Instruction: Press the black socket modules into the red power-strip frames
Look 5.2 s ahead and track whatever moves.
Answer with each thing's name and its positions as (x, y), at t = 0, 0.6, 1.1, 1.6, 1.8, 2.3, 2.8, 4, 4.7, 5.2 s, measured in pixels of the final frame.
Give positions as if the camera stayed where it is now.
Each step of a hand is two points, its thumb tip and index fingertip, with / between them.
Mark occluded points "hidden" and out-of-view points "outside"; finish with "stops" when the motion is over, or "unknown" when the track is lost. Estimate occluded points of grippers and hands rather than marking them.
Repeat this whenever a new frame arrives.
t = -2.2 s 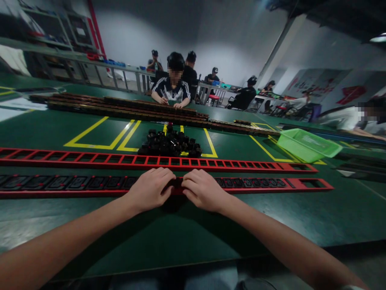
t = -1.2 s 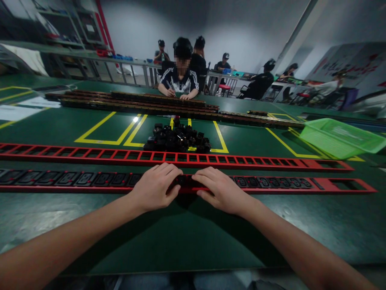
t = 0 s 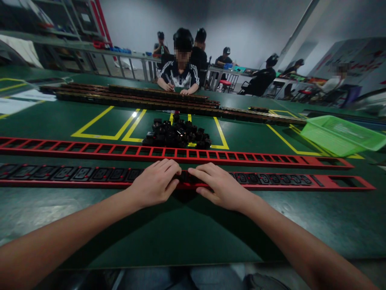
left hand: (176, 179)/(179, 177) (177, 180)/(178, 179) (178, 179)/(178, 178) (179, 182)/(186, 175) (179, 181)/(186, 175) (179, 179)/(186, 174) (179, 181)/(183, 171) (176, 179)/(171, 181) (177, 180)/(175, 178) (179, 187)/(191, 177)

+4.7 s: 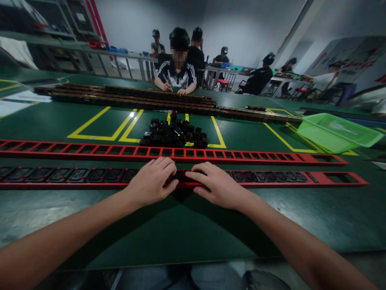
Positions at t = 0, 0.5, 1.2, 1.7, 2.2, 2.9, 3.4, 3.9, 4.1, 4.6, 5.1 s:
left hand: (175, 179)/(173, 177) (177, 186)/(189, 176) (177, 186)/(188, 176) (198, 187)/(206, 174) (199, 186)/(206, 174) (200, 186)/(202, 175) (200, 187)/(204, 175) (201, 187)/(210, 175) stops
right hand: (195, 188)/(184, 175) (199, 187)/(191, 170) (199, 188)/(195, 176) (213, 189)/(205, 171) (215, 181)/(208, 169) (216, 183)/(211, 173) (218, 183)/(211, 176) (218, 181)/(212, 175) (224, 166)/(218, 168) (221, 168)/(218, 171) (220, 169)/(219, 173)

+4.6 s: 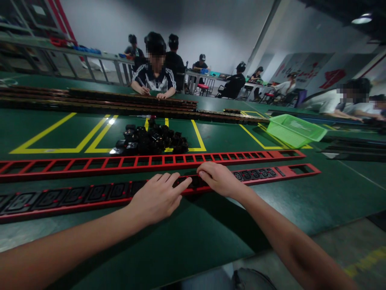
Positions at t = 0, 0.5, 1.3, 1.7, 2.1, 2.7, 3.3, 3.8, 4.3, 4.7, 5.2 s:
red power-strip frame filled with black sockets: (158, 187) (157, 188) (157, 188) (156, 186) (156, 181) (156, 179) (157, 174) stops
left hand: (179, 195)/(190, 180) (178, 194)/(190, 180) (181, 194)/(189, 179) (179, 195)/(167, 182) (166, 189)/(159, 175) (174, 187)/(163, 177) (170, 182)/(160, 170) (170, 182)/(160, 171) (170, 183)/(173, 164) (171, 182)/(178, 166) (171, 182)/(180, 166)
right hand: (199, 172)/(197, 176) (199, 173)/(198, 177) (197, 181)/(196, 177) (206, 194)/(202, 177) (192, 190)/(192, 171) (199, 186)/(198, 170) (200, 180)/(201, 165) (198, 181)/(199, 165) (200, 179)/(196, 164) (200, 179)/(194, 164) (201, 178)/(191, 166)

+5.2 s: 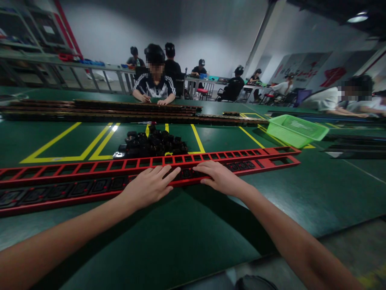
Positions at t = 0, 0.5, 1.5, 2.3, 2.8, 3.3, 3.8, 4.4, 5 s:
right hand: (201, 180)/(191, 169) (202, 180)/(192, 172) (204, 173)/(201, 172) (204, 175)/(202, 174) (204, 175)/(201, 173) (210, 165)/(209, 167) (211, 163)/(210, 168) (211, 163)/(210, 168) (208, 165)/(211, 169)

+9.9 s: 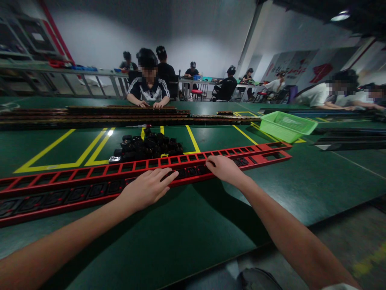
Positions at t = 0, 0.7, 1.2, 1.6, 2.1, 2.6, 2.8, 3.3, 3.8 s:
right hand: (207, 162)/(208, 167) (208, 162)/(208, 167) (213, 165)/(211, 165) (213, 164)/(212, 166) (214, 164)/(212, 166) (215, 164)/(213, 166) (218, 163)/(216, 165) (222, 163)/(221, 165) (222, 163)/(219, 164)

